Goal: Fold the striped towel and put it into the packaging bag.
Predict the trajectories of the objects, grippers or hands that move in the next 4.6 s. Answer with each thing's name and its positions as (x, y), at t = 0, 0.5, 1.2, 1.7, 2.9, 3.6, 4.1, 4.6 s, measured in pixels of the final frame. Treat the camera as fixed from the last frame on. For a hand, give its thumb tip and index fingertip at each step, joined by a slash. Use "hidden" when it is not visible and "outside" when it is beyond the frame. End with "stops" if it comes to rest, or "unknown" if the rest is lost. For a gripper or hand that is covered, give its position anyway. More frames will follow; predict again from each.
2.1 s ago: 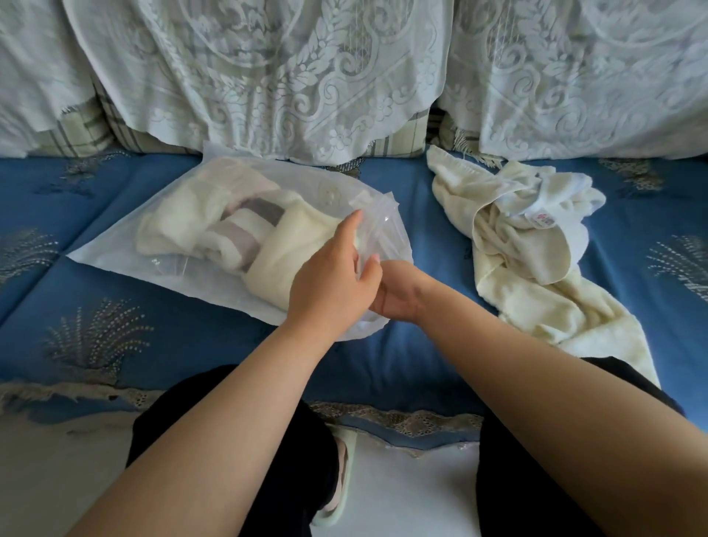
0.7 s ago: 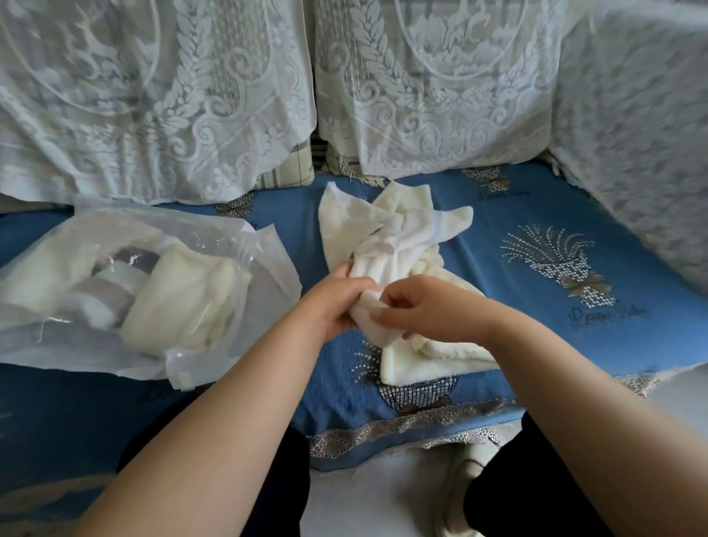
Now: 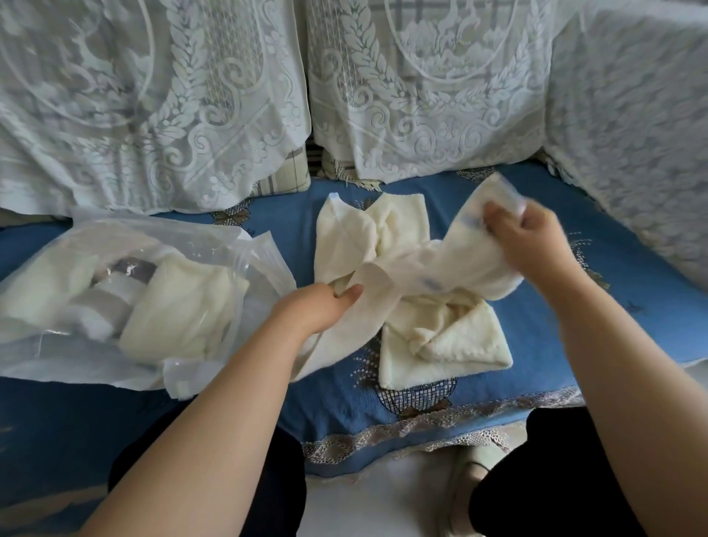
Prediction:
white towel with blue stripes: (398, 271) (389, 291) (394, 294) (401, 277) (474, 285) (503, 347) (417, 319) (482, 111)
left hand: (359, 283)/(343, 281) (344, 270)/(340, 263) (407, 273)/(422, 266) (363, 286)/(359, 286) (188, 179)/(232, 152) (299, 231)/(255, 234) (158, 61)/(201, 113) (212, 80)/(211, 96)
right hand: (486, 203)/(489, 224) (445, 279)/(452, 297) (405, 278)/(414, 268) (462, 211)/(470, 216) outside outside outside outside

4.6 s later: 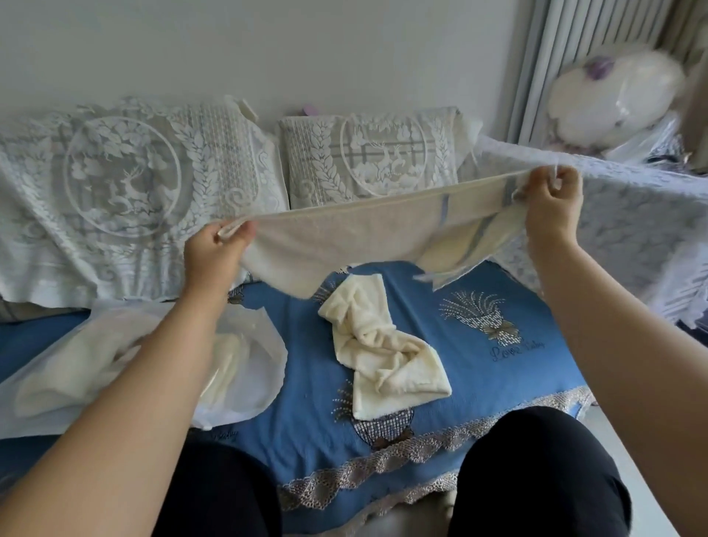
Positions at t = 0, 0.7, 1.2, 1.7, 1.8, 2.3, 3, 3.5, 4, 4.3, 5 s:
white towel with blue stripes: (382, 233) (385, 370) (379, 366) (382, 369) (384, 370) (390, 362) (388, 364) (438, 351) (428, 354) (414, 348) (409, 332)
left hand: (251, 221)/(246, 226) (290, 359)/(289, 367) (284, 354)/(282, 352) (300, 380)/(275, 388) (307, 387)/(285, 376) (323, 375)/(314, 379) (298, 369)/(297, 347) (392, 361)/(367, 316) (367, 373)/(357, 376) (403, 328)/(402, 335) (390, 321)/(402, 333)
right hand: (540, 172)/(542, 177) (500, 304)/(502, 312) (467, 296)/(472, 308) (475, 363)/(496, 380) (472, 367)/(491, 382) (466, 334)/(469, 336) (424, 333)/(425, 316) (396, 337)/(388, 342) (394, 377)/(383, 358) (410, 343)/(405, 352) (407, 322)/(400, 324)

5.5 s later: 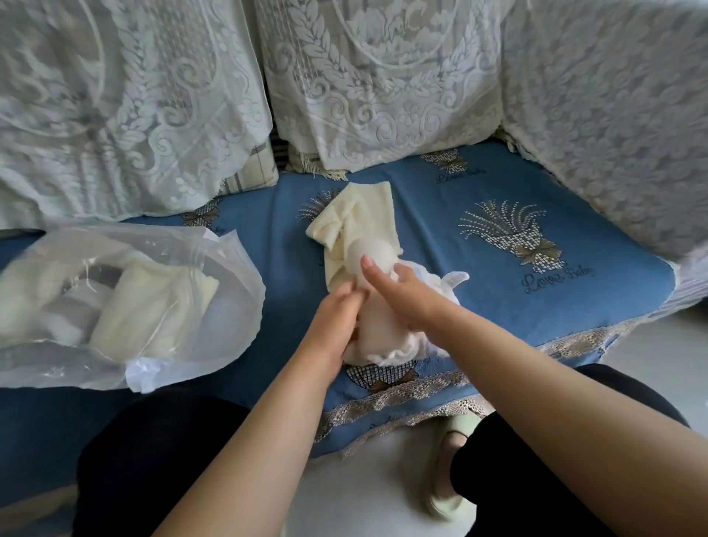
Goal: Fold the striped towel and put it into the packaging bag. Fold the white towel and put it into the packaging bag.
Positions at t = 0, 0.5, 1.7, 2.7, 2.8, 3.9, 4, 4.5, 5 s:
translucent plastic zip bag: (111, 306) (111, 306) (94, 305) (95, 306) (94, 307) (106, 304) stops
white towel with blue stripes: (385, 310) (367, 281) (262, 323) (174, 318) stops
cream white towel: (354, 227) (354, 227) (354, 227) (354, 227) (354, 227) (404, 296) (408, 283) (389, 269) (365, 297)
left hand: (371, 279)/(383, 268) (329, 253)/(366, 262) (169, 333)/(162, 280) (184, 296)/(161, 269) (195, 288)/(176, 261) (375, 322)/(365, 285) (367, 299)/(368, 283) (266, 243)/(277, 232) (335, 269)/(310, 268)
right hand: (358, 260)/(382, 269) (377, 262)/(365, 263) (244, 287)/(263, 293) (193, 313)/(185, 313) (225, 300)/(221, 298) (426, 266)/(435, 261) (363, 306)/(392, 308) (460, 250)/(446, 231) (394, 342)/(381, 339)

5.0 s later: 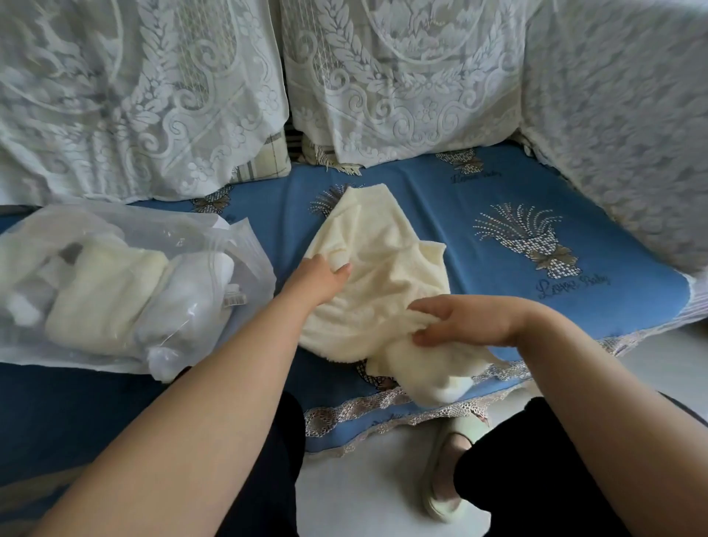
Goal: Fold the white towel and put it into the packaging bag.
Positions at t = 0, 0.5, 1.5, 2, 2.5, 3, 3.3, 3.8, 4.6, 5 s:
cream white towel: (382, 293) (385, 289) (420, 296) (419, 308) (415, 300) (419, 261) (433, 253) (446, 285) (394, 272) (411, 184)
left hand: (351, 264)/(324, 261) (351, 253)/(338, 241) (385, 278)/(399, 246) (410, 289)/(428, 247) (401, 299)/(413, 280) (344, 264)/(357, 205) (338, 250)/(339, 200) (230, 193)/(219, 216) (236, 134)/(223, 136) (272, 218)/(256, 214)
right hand: (412, 340)/(399, 337) (399, 276)/(415, 290) (465, 241)/(459, 238) (415, 253)/(437, 251) (422, 250)/(427, 258) (430, 125)/(437, 137) outside/(485, 8) outside (572, 90)/(579, 108) (579, 151)/(584, 162)

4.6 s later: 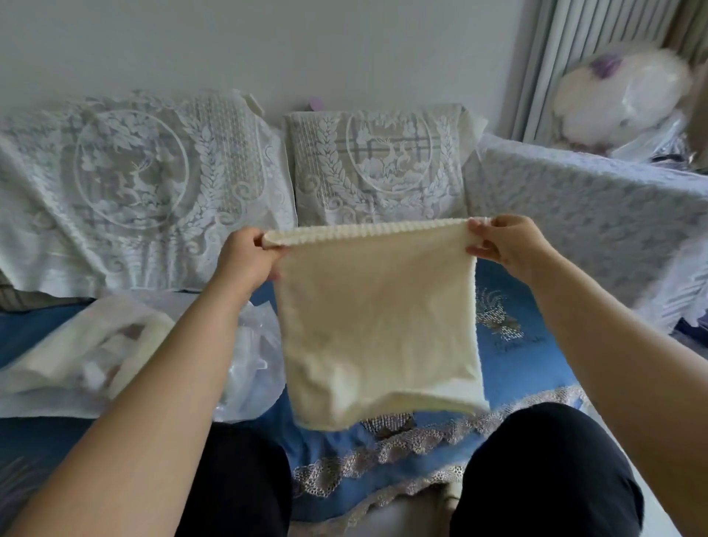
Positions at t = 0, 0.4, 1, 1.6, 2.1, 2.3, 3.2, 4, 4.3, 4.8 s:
cream white towel: (382, 321) (388, 271) (383, 358) (376, 349) (375, 351) (381, 355) (381, 344) (387, 345) (414, 327) (439, 337)
left hand: (287, 247)/(280, 248) (303, 295)/(296, 292) (312, 371)/(311, 369) (370, 417)/(369, 371) (322, 402)/(332, 366) (312, 382)/(310, 385) (378, 353)/(376, 332) (324, 351)/(313, 344) (403, 303)/(371, 281) (423, 336)/(419, 319)
right hand: (468, 223)/(474, 232) (482, 252)/(485, 258) (446, 343)/(452, 351) (393, 375)/(396, 346) (445, 377)/(428, 354) (461, 358)/(461, 364) (378, 346)/(376, 328) (376, 366)/(373, 344) (421, 291)/(404, 310) (452, 331)/(449, 340)

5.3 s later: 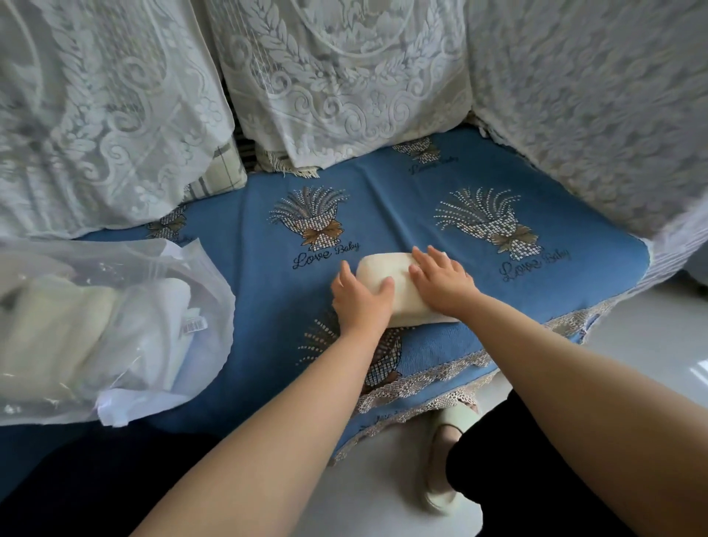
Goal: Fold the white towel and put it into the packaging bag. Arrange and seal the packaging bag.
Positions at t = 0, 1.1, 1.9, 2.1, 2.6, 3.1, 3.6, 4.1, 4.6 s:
translucent plastic zip bag: (77, 332) (59, 335) (31, 343) (51, 337) (71, 342) (92, 335) (99, 325) (88, 332) (85, 334)
cream white towel: (400, 288) (230, 328) (127, 331) (156, 335) stops
left hand: (389, 275)/(345, 260) (132, 380)/(117, 413) (116, 359)/(105, 394) (121, 320)/(109, 289) (177, 352)/(171, 314) (182, 355)/(183, 319) (139, 402)/(142, 366) (143, 454)/(160, 477) (151, 465)/(175, 471)
right hand: (412, 265)/(414, 248) (225, 301)/(247, 305) (147, 340)/(164, 353) (170, 343)/(154, 347) (180, 249)/(194, 267) (248, 264)/(243, 262) (199, 313)/(222, 322) (155, 439)/(168, 453) (145, 471)/(168, 481)

